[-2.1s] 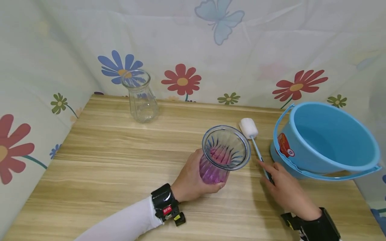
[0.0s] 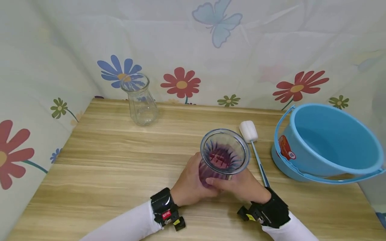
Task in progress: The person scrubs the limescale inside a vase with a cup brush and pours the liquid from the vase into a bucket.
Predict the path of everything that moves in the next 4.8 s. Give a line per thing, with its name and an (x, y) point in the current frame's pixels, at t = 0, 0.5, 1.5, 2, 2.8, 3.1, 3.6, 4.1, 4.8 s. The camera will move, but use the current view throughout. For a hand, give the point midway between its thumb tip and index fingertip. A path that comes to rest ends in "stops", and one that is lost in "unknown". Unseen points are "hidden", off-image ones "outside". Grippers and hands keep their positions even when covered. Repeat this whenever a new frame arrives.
purple and blue glass vase: (220, 161) (219, 161) (219, 161) (219, 160) (219, 161) (219, 161) (219, 160) (220, 158) (254, 137)
right hand: (213, 162) (213, 165) (213, 165) (213, 166) (213, 165) (213, 165) (213, 164) (215, 159) (248, 129)

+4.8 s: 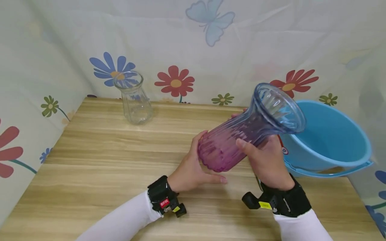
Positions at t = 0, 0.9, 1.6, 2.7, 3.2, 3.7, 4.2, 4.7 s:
purple and blue glass vase: (247, 132) (284, 111) (284, 103) (286, 97) (288, 97) (289, 97) (289, 100) (295, 106)
left hand: (219, 153) (237, 135) (241, 121) (248, 117) (252, 122) (253, 123) (247, 118) (242, 116)
right hand: (241, 123) (293, 95) (296, 91) (303, 93) (307, 95) stops

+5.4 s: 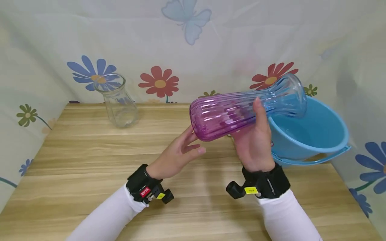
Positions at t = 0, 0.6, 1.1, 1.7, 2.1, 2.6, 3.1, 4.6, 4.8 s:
purple and blue glass vase: (244, 110) (218, 122) (207, 126) (197, 130) (197, 130) (198, 129) (197, 130) (184, 130) (184, 130)
left hand: (206, 131) (192, 138) (189, 141) (188, 147) (187, 147) (191, 140) (198, 137) (191, 133) (191, 132)
right hand: (253, 97) (223, 109) (209, 114) (194, 123) (194, 123) (194, 122) (192, 125) (201, 139) (202, 139)

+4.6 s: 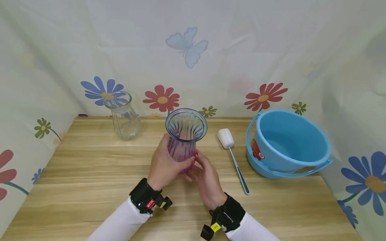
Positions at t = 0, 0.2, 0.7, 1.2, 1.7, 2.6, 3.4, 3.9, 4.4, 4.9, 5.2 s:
purple and blue glass vase: (184, 142) (184, 142) (180, 141) (162, 144) (139, 147) (114, 144) (103, 141) (99, 138) (96, 135) stops
left hand: (190, 144) (190, 144) (186, 143) (170, 146) (149, 147) (126, 144) (116, 141) (110, 138) (106, 136) stops
right hand: (199, 150) (200, 150) (195, 151) (182, 154) (161, 162) (138, 164) (131, 161) (125, 159) (122, 157) stops

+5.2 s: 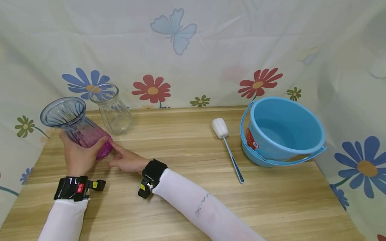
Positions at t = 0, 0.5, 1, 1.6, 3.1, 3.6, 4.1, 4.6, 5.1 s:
clear glass vase: (112, 110) (112, 110) (112, 110) (112, 110) (115, 109) (119, 113) (129, 119) (138, 126) (149, 132)
left hand: (93, 131) (81, 133) (121, 130) (121, 115) (118, 102) (124, 104) (133, 109) (144, 117) (156, 124)
right hand: (113, 151) (116, 155) (123, 158) (136, 149) (150, 135) (151, 136) (152, 136) (153, 142) (161, 150)

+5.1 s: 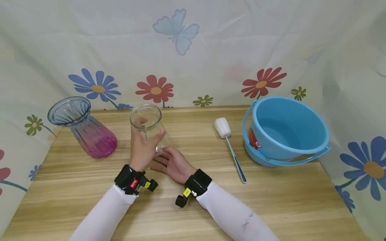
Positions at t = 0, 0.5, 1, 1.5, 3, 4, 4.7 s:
clear glass vase: (151, 131) (165, 138) (178, 146) (187, 153) (188, 156) (191, 158) (192, 158)
left hand: (159, 123) (173, 130) (187, 139) (194, 146) (196, 149) (198, 152) (199, 153)
right hand: (164, 149) (174, 157) (185, 170) (187, 177) (194, 186) stops

